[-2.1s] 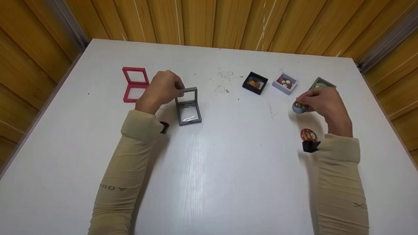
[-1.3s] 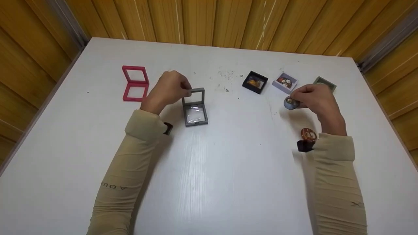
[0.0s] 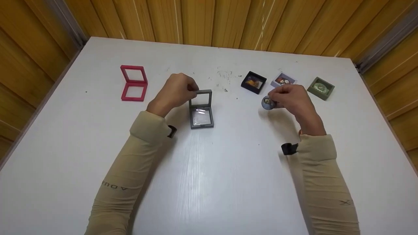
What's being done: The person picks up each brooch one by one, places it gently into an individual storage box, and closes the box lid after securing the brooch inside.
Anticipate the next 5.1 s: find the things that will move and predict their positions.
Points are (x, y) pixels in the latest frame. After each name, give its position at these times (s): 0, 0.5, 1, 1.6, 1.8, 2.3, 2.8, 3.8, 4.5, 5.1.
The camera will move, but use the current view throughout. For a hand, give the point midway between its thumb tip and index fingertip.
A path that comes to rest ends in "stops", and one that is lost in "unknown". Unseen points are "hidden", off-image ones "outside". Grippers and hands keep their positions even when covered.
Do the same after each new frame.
gray hinged display box: (201, 111) (205, 112) (210, 114) (216, 115) (218, 116) (223, 117) (225, 118) stops
round blue brooch: (268, 102) (260, 105) (252, 107) (243, 110) (240, 112) (234, 117) (229, 122) (227, 126) stops
left hand: (201, 95) (204, 96) (209, 97) (215, 98) (216, 99) (222, 101) (223, 102) stops
right hand: (273, 97) (264, 99) (257, 101) (247, 105) (244, 107) (238, 110) (233, 115) (230, 120) (231, 120) (241, 120)

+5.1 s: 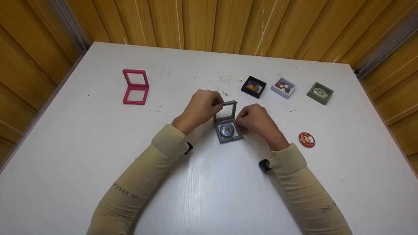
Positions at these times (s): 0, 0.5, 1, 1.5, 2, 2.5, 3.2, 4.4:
left hand: (225, 107) (226, 107) (227, 108) (227, 114) (229, 120) (229, 125) (230, 130) (215, 124)

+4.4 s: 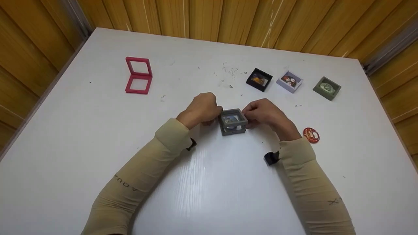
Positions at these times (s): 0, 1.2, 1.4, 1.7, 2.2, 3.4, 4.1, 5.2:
left hand: (219, 116) (227, 112) stops

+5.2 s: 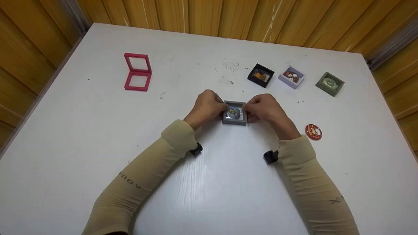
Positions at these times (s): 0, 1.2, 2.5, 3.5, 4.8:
gray hinged display box: (234, 113) (240, 111) (261, 105) (281, 101) (303, 100)
round blue brooch: (234, 113) (240, 111) (261, 105) (281, 101) (303, 99)
left hand: (229, 110) (226, 99) (174, 51) (137, 43) (135, 54)
right hand: (248, 111) (255, 109) (275, 104) (297, 101) (318, 103)

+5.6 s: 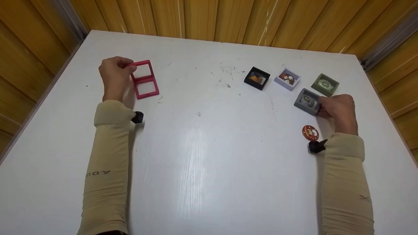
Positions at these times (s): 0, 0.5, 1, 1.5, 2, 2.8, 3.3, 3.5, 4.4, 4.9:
pink hinged display box: (144, 79) (146, 79) (147, 79) (149, 78) (152, 79) (159, 80) (163, 81) stops
round red brooch: (310, 133) (310, 133) (310, 133) (310, 133) (310, 133) (310, 133) (310, 133) (309, 133) (308, 129) (305, 124)
left hand: (138, 64) (140, 64) (140, 65) (142, 65) (145, 65) (153, 67) (158, 67) stops
right hand: (325, 105) (325, 105) (326, 105) (328, 107) (322, 114) (314, 126) (309, 132) (308, 132) (311, 125) (308, 120)

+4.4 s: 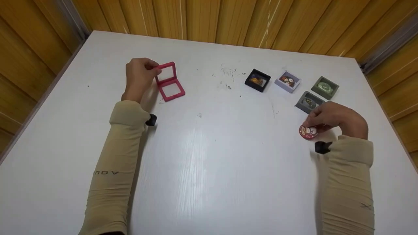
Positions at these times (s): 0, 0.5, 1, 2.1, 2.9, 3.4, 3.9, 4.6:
pink hinged display box: (168, 82) (169, 82) (169, 82) (178, 85) (188, 88) (193, 90) (196, 92) (203, 94)
round red brooch: (308, 131) (305, 127) (304, 122) (298, 117) (293, 117) (290, 116) (287, 113) (280, 110)
left hand: (163, 69) (163, 69) (164, 70) (174, 71) (185, 74) (190, 77) (194, 78) (201, 81)
right hand: (310, 128) (308, 122) (308, 119) (301, 114) (296, 113) (295, 112) (291, 109) (284, 106)

